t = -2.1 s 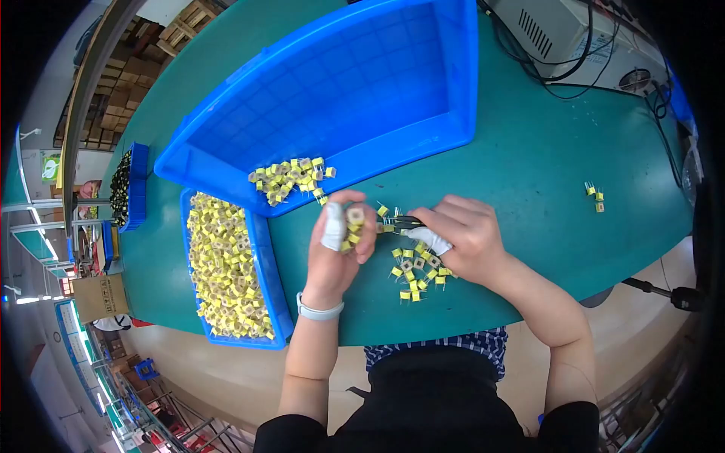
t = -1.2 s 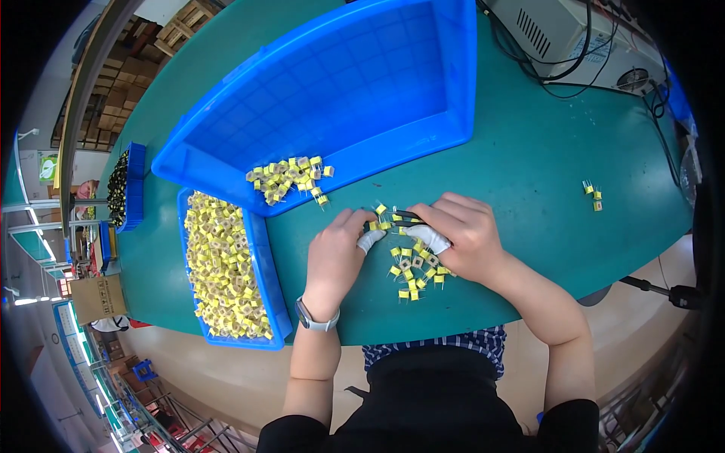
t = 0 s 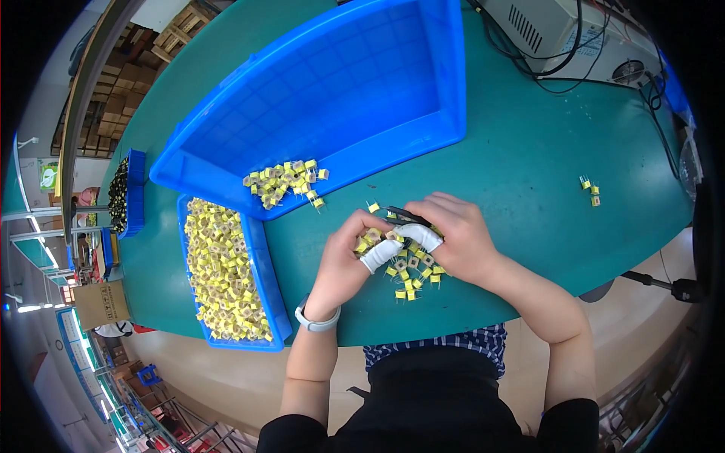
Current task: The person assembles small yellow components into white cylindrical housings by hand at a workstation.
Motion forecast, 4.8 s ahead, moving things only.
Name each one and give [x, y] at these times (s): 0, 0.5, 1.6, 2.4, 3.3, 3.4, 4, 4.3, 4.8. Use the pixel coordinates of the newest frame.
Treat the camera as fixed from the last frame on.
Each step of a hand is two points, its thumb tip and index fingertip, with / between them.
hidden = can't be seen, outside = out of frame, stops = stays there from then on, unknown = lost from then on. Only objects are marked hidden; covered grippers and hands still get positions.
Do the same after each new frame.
black snips with yellow handle: [412, 217] [413, 214] [412, 216] [411, 221] [401, 238] [401, 237] [400, 224] stops
handful of yellow components: [368, 239] [365, 231] [358, 237] [372, 227] [382, 246] [382, 245] [367, 244] stops
left hand: [399, 245]/[387, 230] [391, 236]/[381, 226] [359, 221]/[365, 218] [373, 223]/[372, 209] [380, 227]/[387, 214] [379, 226]/[386, 214] [354, 227]/[367, 216] [355, 218]/[375, 220] [357, 218]/[376, 224]

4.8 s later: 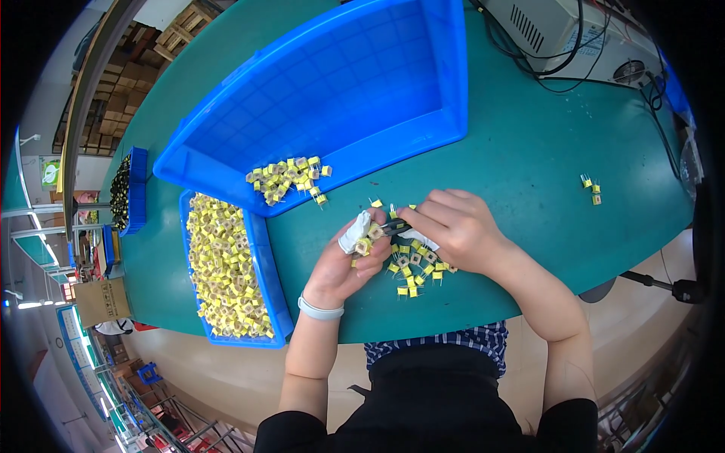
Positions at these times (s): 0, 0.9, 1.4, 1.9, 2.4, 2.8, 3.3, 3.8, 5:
black snips with yellow handle: [400, 225] [397, 230] [398, 230] [397, 229] [397, 229] [398, 229] [399, 229] [410, 224] [414, 232]
handful of yellow components: [365, 243] [365, 243] [370, 242] [373, 242] [374, 243] [371, 244] [373, 244] [373, 238] [342, 236]
left hand: [359, 214]/[378, 221] [358, 216]/[364, 209] [363, 217]/[362, 210] [370, 224]/[361, 211] [370, 224]/[363, 213] [363, 218]/[359, 210] [364, 219]/[362, 211] [363, 215]/[365, 207] [326, 212]/[346, 213]
right hand: [426, 231]/[406, 212] [421, 242]/[404, 222] [412, 243]/[403, 224] [411, 244]/[404, 224] [406, 243]/[404, 226] [409, 243]/[405, 224] [409, 242]/[406, 223] [408, 239]/[406, 216] [403, 246]/[399, 222]

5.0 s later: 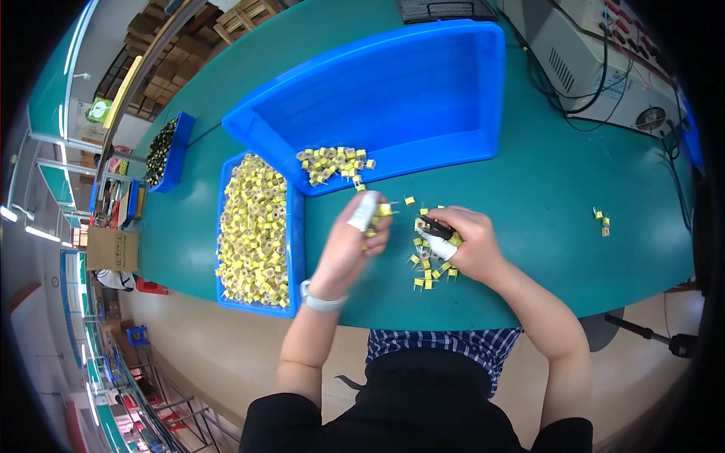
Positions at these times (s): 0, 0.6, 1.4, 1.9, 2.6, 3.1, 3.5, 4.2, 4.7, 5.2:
black snips with yellow handle: [439, 229] [443, 224] [464, 224] [469, 218] [457, 236] [464, 227] [435, 262] [448, 213] [440, 214] [438, 216]
small yellow pinned component: hidden hidden [425, 224] [419, 221] [423, 225] [419, 217] [418, 217] [413, 207] [407, 211] [413, 217]
left hand: [367, 196]/[383, 201] [334, 214]/[314, 189] [426, 229]/[425, 207] [426, 229]/[413, 207] [423, 230]/[421, 212] [424, 224]/[414, 207] [416, 223]/[409, 210] [416, 211]/[400, 199] [416, 220]/[409, 200] [422, 227]/[417, 208]
right hand: [428, 241]/[429, 217] [430, 235]/[432, 212] [433, 225]/[435, 218] [438, 219]/[439, 217] [437, 230]/[436, 219] [442, 230]/[431, 209] [438, 252]/[412, 218] [434, 221]/[439, 199] [440, 222]/[435, 200] [443, 221]/[438, 204]

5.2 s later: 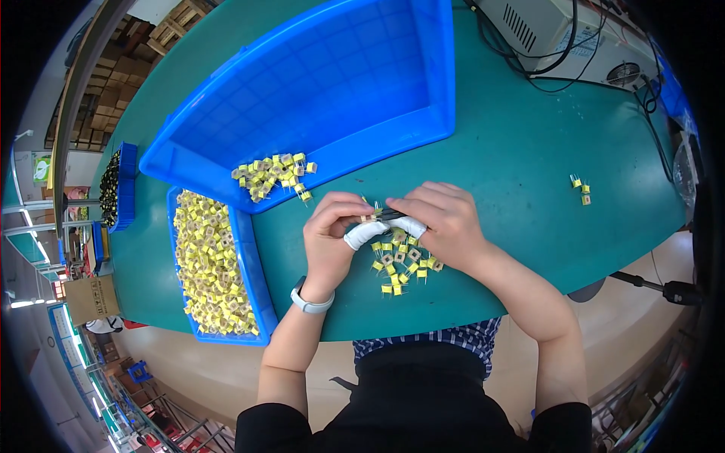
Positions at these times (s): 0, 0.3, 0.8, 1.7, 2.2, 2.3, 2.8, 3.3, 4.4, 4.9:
black snips with yellow handle: [394, 215] [394, 216] [396, 214] [395, 213] [407, 199] [406, 189] [395, 185] [414, 178] [536, 201] [427, 205]
small yellow pinned component: [367, 219] [367, 218] [369, 217] [370, 215] [368, 206] [388, 219] [555, 196] [565, 208] stops
left hand: [379, 229]/[369, 210] [378, 229]/[368, 210] [378, 230]/[355, 210] [379, 229]/[358, 211] [381, 220]/[362, 199] [402, 227]/[388, 204] [541, 204]/[560, 192] [357, 213]/[370, 178] [386, 206]/[376, 186] [366, 204]/[376, 190]
right hand: [402, 219]/[392, 202] [401, 221]/[392, 204] [401, 219]/[393, 202] [401, 218]/[393, 202] [409, 206]/[404, 189] [407, 198]/[404, 179] [410, 195]/[396, 175] [407, 184]/[408, 168] [527, 169]/[512, 166] [415, 214]/[412, 190]

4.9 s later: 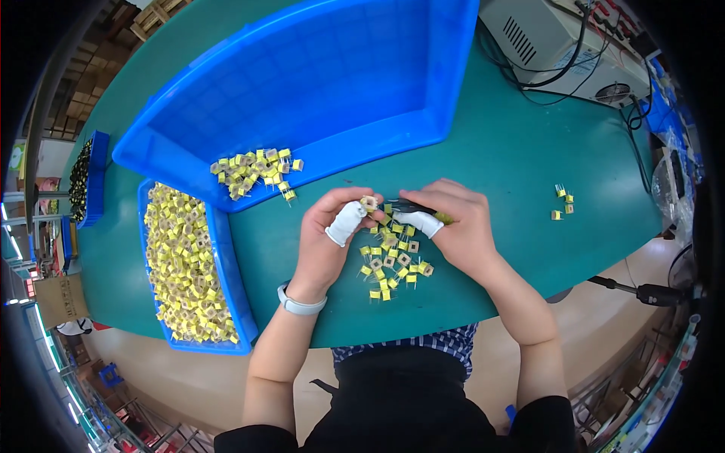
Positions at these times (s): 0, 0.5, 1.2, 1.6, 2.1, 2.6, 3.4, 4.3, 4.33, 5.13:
black snips with yellow handle: [419, 210] [414, 212] [413, 215] [414, 213] [403, 222] [408, 233] hidden hidden hidden hidden
small bunch of yellow components: [368, 204] [375, 209] [379, 213] [376, 213] [359, 219] [376, 232] [336, 203] [381, 239] [380, 240] hidden
left hand: [357, 207]/[367, 192] [369, 217]/[373, 201] [372, 220]/[374, 204] [370, 219]/[374, 204] [351, 202]/[368, 202] [365, 206]/[384, 214] [317, 182]/[345, 192] [394, 235]/[398, 221] [417, 253]/[422, 237] [433, 321]/[433, 306]
right hand: [407, 218]/[405, 194] [409, 220]/[407, 199] [410, 223]/[408, 202] [411, 221]/[409, 201] [406, 229]/[398, 203] [419, 232]/[408, 209] unknown

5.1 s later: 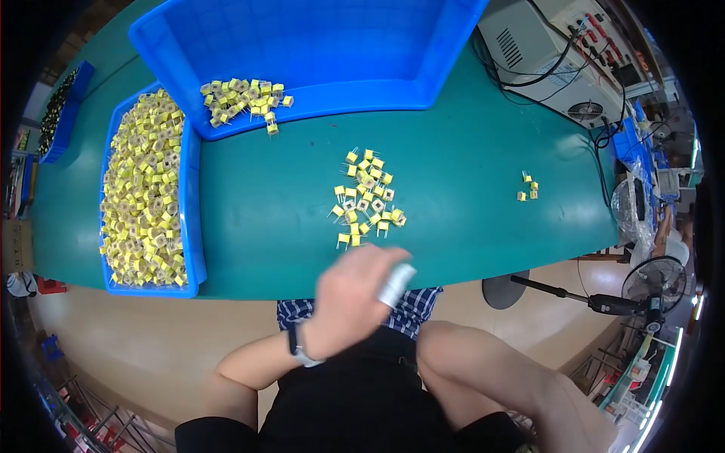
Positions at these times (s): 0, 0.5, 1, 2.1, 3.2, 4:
black snips with yellow handle: hidden [499, 346] [424, 204] [383, 164] stops
small bunch of yellow components: hidden hidden [317, 202] [339, 158] hidden [317, 162]
left hand: [397, 274]/[400, 255] [329, 220]/[328, 204] [336, 209]/[340, 190] [363, 171]/[363, 147] [354, 155]/[363, 157] [305, 118]/[321, 155]
right hand: outside [552, 361]/[547, 355] [410, 214]/[406, 180] [383, 176]/[379, 142] [384, 179]/[379, 156] [381, 178]/[379, 155]

